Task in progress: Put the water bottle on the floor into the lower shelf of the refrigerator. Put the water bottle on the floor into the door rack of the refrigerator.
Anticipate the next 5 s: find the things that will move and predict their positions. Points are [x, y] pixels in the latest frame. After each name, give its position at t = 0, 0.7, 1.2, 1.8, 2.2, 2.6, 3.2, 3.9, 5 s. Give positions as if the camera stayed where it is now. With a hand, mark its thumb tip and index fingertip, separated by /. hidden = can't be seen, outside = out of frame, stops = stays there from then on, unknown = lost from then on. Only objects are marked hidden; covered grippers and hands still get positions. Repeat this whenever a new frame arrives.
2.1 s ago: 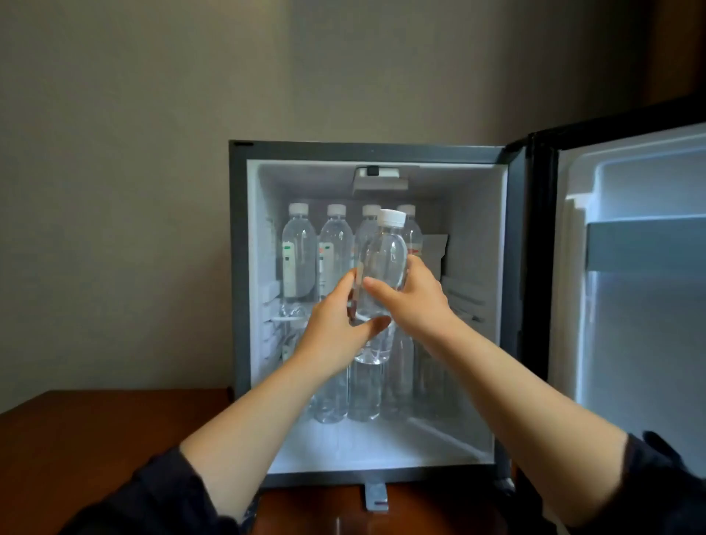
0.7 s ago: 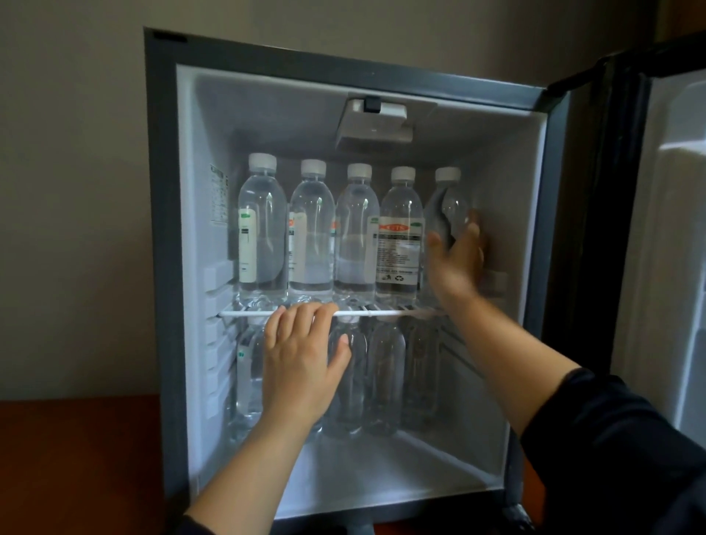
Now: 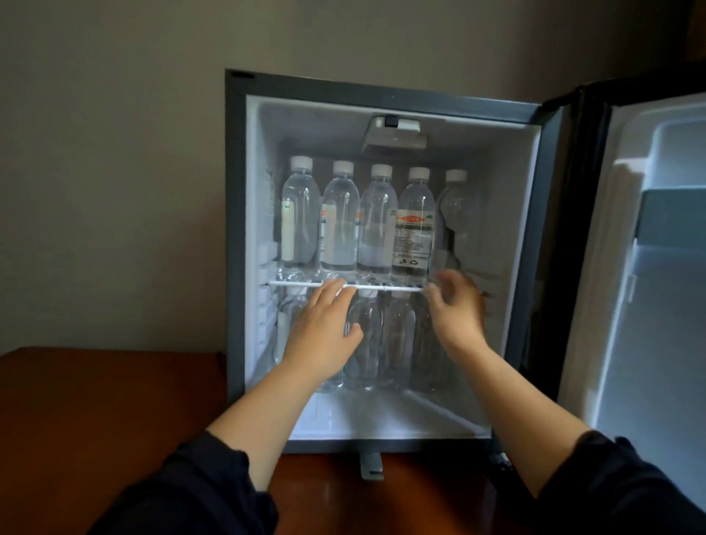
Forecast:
left hand: [358, 317]/[355, 280] outside unknown
right hand: [431, 283]/[433, 271] [136, 529]/[138, 529] unknown

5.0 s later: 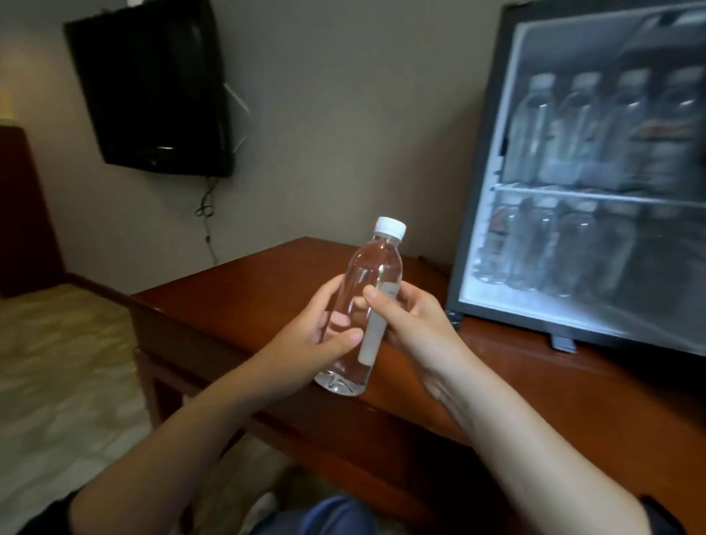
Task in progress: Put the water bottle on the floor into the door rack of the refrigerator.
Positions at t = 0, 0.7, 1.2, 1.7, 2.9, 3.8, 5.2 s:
clear water bottle with white cap: [362, 311] outside outside outside outside stops
left hand: [372, 330]/[366, 273] outside outside outside [570, 359]/[570, 351] [45, 532]/[49, 522] outside
right hand: [364, 291]/[357, 285] outside outside outside [598, 324]/[587, 311] [102, 490]/[98, 486] outside

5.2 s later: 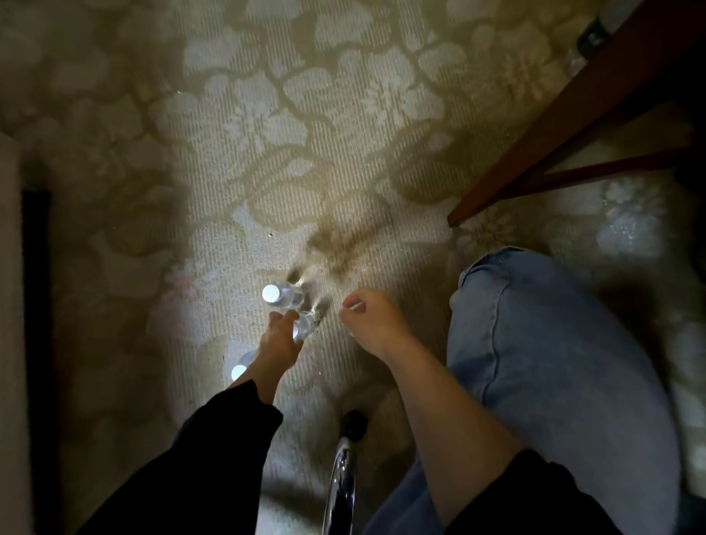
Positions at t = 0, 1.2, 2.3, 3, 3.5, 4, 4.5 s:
right hand: [342, 306]/[340, 306] outside unknown

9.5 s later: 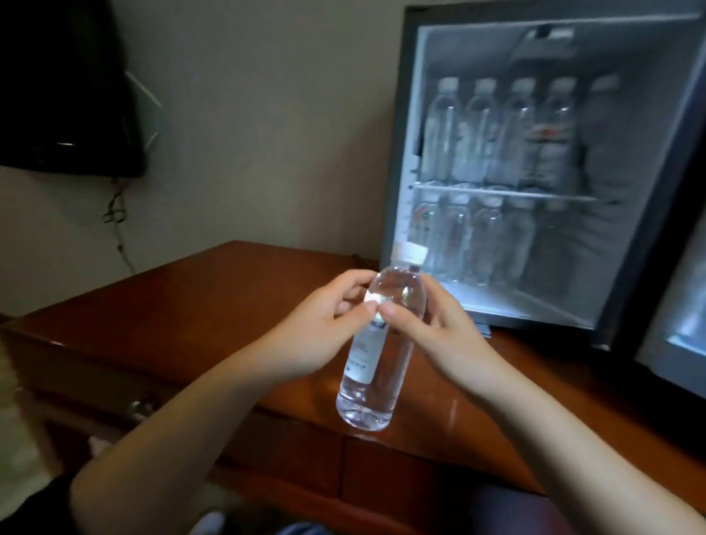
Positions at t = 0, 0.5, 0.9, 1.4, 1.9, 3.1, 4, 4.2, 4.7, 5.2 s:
clear water bottle with white cap: [383, 339] [648, 304] outside outside outside hidden hidden hidden hidden hidden
left hand: [378, 304]/[392, 278] [661, 322]/[667, 240] outside outside outside [371, 375]/[380, 365] outside outside outside outside
right hand: [379, 308]/[378, 284] [665, 252]/[638, 236] outside outside outside [398, 364]/[392, 367] outside outside outside outside

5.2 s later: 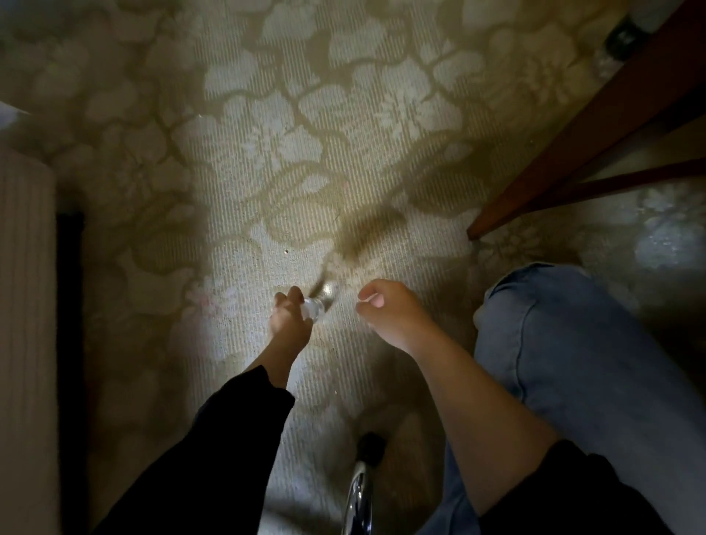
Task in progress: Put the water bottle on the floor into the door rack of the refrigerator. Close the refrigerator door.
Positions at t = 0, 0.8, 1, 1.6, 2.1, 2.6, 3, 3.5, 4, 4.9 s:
clear water bottle with white cap: [312, 308] outside hidden hidden hidden hidden hidden hidden hidden hidden

